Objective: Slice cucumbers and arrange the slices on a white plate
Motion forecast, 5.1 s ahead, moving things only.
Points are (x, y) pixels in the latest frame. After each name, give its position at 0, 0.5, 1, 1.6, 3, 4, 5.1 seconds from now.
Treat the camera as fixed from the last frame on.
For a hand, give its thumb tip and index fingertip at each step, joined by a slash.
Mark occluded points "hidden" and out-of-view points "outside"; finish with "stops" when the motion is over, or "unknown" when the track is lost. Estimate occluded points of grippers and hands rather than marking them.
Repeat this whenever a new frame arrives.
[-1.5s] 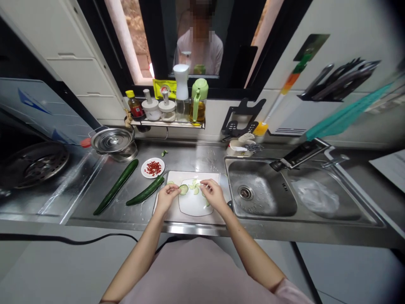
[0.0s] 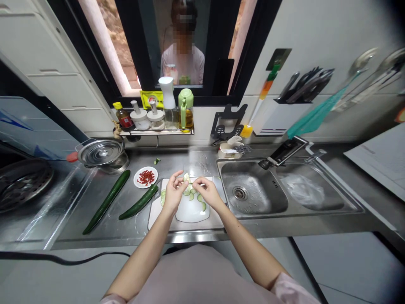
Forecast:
thin cucumber slice: (187, 179) (192, 189) (198, 199) (199, 199) (202, 201) stops
left hand: (189, 181)/(182, 171) (195, 193)/(189, 186) (197, 204)/(194, 200) (198, 203)/(196, 201) (199, 200)/(198, 199) stops
right hand: (194, 184)/(194, 187) (197, 191)/(199, 190) (202, 199)/(203, 198) (204, 199)/(203, 198) (205, 205)/(205, 202) (204, 206)/(203, 205) (211, 200)/(209, 200)

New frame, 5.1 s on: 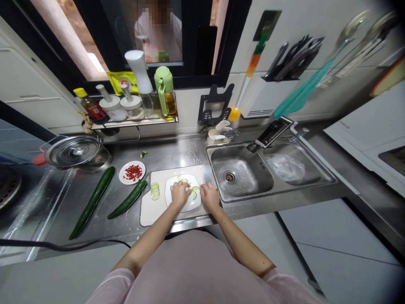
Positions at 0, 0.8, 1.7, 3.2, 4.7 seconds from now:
thin cucumber slice: hidden (155, 197) (155, 197) (170, 184) (170, 174)
left hand: (190, 189)/(189, 187) (170, 178)/(169, 176) (148, 201)/(143, 198) (166, 184)/(164, 183) (174, 179)/(165, 167)
right hand: (202, 188)/(201, 188) (204, 184)/(203, 182) (212, 179)/(212, 176) (175, 181)/(172, 178) (178, 180)/(173, 178)

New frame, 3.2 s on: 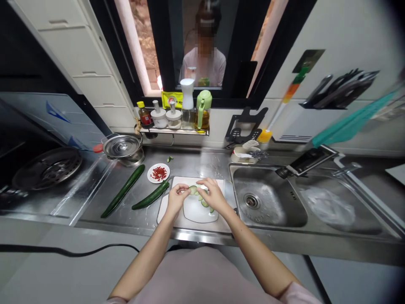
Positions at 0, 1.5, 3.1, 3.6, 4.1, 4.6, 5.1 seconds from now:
thin cucumber slice: (193, 190) (197, 180) (198, 203) (199, 204) (199, 206) stops
left hand: (190, 189)/(187, 187) (201, 184)/(193, 172) (197, 208)/(197, 199) (196, 206)/(198, 198) (197, 207)/(197, 202) stops
right hand: (199, 188)/(196, 184) (204, 186)/(199, 184) (203, 209)/(201, 211) (203, 209)/(202, 210) (203, 213)/(202, 212) (201, 214)/(202, 215) (201, 215)/(201, 215)

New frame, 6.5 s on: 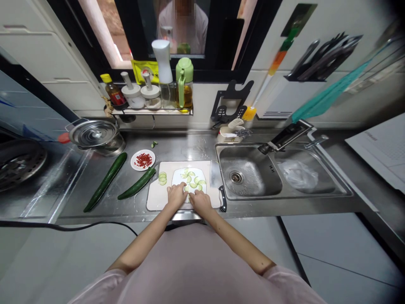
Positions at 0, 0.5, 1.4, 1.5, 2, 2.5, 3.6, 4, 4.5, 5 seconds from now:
thin cucumber slice: (163, 182) (163, 182) (163, 182) (163, 182) (163, 179) (176, 174) (184, 170) (183, 167) (182, 166) (184, 172)
left hand: (186, 191)/(185, 186) (170, 182)/(168, 179) (162, 182)/(158, 182) (162, 182)/(159, 181) (162, 182)/(161, 179) (174, 173)/(174, 172) (183, 167)/(180, 163) (184, 166)/(177, 159) (184, 167)/(177, 157) (186, 176)/(182, 167)
right hand: (190, 197)/(191, 197) (202, 186)/(199, 182) (217, 176)/(215, 174) (216, 176)/(214, 175) (211, 179)/(209, 177) (194, 171)/(193, 170) (188, 169)/(185, 168) (189, 169)/(187, 170) (188, 168)/(188, 171) (189, 175)/(191, 175)

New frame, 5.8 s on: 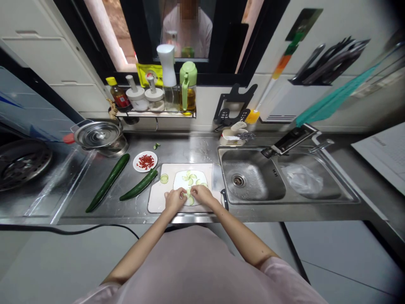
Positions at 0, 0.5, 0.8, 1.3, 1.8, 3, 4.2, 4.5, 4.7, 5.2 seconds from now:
thin cucumber slice: hidden hidden hidden (165, 180) (165, 180) (165, 180) (179, 170) (181, 164) (183, 162) (179, 154)
left hand: (184, 196)/(186, 193) (185, 197)/(186, 195) (185, 196)/(184, 194) (188, 194)/(186, 193) (188, 194)/(186, 193) (164, 188)/(164, 185) (176, 167)/(175, 165) (181, 163)/(180, 161) (180, 159)/(177, 156) (181, 157)/(175, 148)
right hand: (193, 192)/(191, 194) (193, 192)/(193, 193) (195, 190)/(195, 190) (199, 194)/(201, 192) (199, 194)/(200, 192) (208, 185)/(208, 188) (186, 169)/(185, 165) (183, 162)/(182, 162) (186, 159)/(184, 162) (186, 161)/(182, 159)

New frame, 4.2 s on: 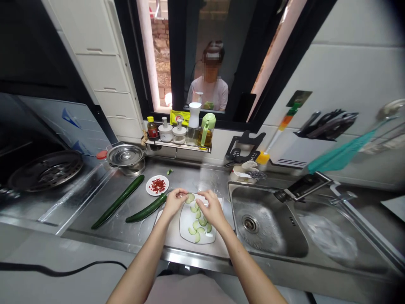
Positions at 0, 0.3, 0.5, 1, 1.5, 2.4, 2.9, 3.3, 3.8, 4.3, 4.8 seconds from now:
thin cucumber slice: (190, 198) (194, 193) (196, 191) (195, 183) (193, 182) (186, 212) stops
left hand: (188, 195)/(187, 193) (194, 192)/(193, 190) (194, 188)/(191, 185) (197, 187)/(191, 178) (195, 187)/(190, 176) (187, 216)/(186, 208) (185, 216)/(186, 208) (185, 215)/(185, 210) (186, 216)/(186, 210) (186, 215)/(186, 210) (184, 212)/(184, 207)
right hand: (198, 199)/(197, 195) (197, 191)/(195, 192) (200, 189)/(197, 192) (200, 191)/(196, 188) (197, 188)/(196, 191) (189, 217)/(188, 218) (189, 219)/(190, 219) (189, 223)/(191, 221) (190, 224)/(191, 221) (190, 224)/(191, 221) (194, 216)/(195, 214)

